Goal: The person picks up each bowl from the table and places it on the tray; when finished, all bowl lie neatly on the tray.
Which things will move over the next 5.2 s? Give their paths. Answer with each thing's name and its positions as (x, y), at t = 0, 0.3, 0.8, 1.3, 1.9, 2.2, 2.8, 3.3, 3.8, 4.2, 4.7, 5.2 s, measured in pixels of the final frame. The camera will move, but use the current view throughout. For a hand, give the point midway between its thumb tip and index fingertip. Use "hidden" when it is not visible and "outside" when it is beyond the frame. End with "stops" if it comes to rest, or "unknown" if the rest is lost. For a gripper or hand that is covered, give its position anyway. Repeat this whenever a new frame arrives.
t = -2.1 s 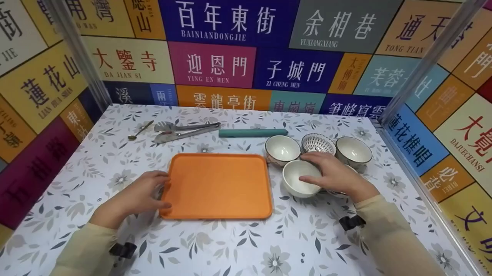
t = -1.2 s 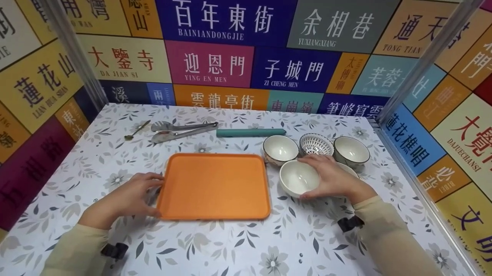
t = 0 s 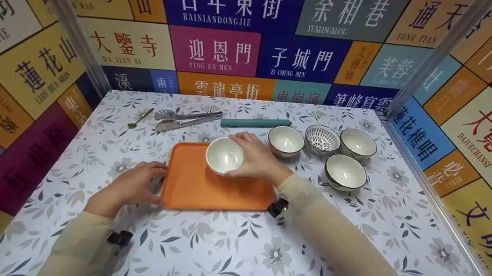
plain white bowl: (225, 156) (201, 150) (184, 148) stops
cream bowl with thin brown rim: (286, 142) (286, 142) (286, 142) (286, 142) (286, 142) (286, 142) (286, 141) (287, 141) (286, 141) (283, 141) (253, 157) (206, 181)
right hand: (231, 152) (208, 146) (189, 143) (189, 143) (235, 143) (265, 135) (292, 135) (291, 137) (291, 138) (287, 138) (258, 154) (214, 177)

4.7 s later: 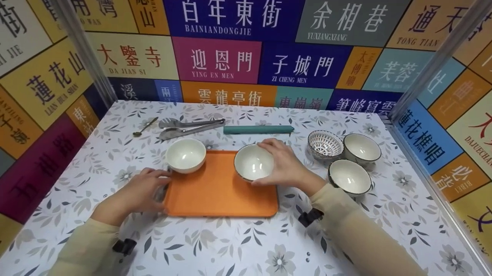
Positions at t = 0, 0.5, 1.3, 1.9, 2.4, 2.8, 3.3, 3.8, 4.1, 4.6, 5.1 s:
cream bowl with thin brown rim: (254, 163) (209, 188) (185, 196) stops
cream bowl with dark rim: (350, 178) (350, 178) (350, 178) (350, 178) (350, 178) (350, 178) (348, 176) (348, 177) (342, 177) (297, 174) (250, 172)
right hand: (260, 160) (216, 184) (192, 191) (230, 187) (294, 167) (328, 165) (346, 170) (351, 173) (344, 172) (300, 171) (254, 169)

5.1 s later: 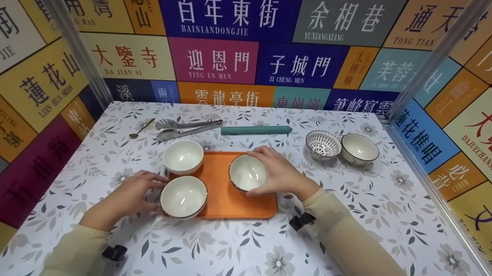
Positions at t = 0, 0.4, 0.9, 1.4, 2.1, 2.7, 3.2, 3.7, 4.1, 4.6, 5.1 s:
cream bowl with dark rim: (248, 173) (225, 174) (219, 173) stops
black-and-white patterned bowl: (324, 146) (324, 146) (324, 146) (324, 146) (324, 146) (322, 144) (320, 146) (287, 153) (263, 155) (257, 158) (258, 159)
right hand: (252, 170) (229, 170) (222, 169) (251, 156) (318, 139) (327, 140) (324, 143) (292, 150) (269, 152) (261, 155) (287, 148)

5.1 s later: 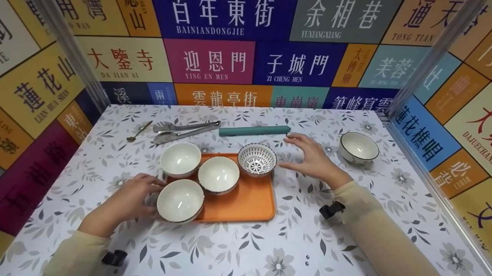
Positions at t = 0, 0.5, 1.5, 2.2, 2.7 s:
cream bowl with dark rim: (359, 147) (359, 147) (358, 148) (340, 152) (314, 162)
right hand: (286, 149) (328, 143) (363, 141) (346, 147) (318, 157)

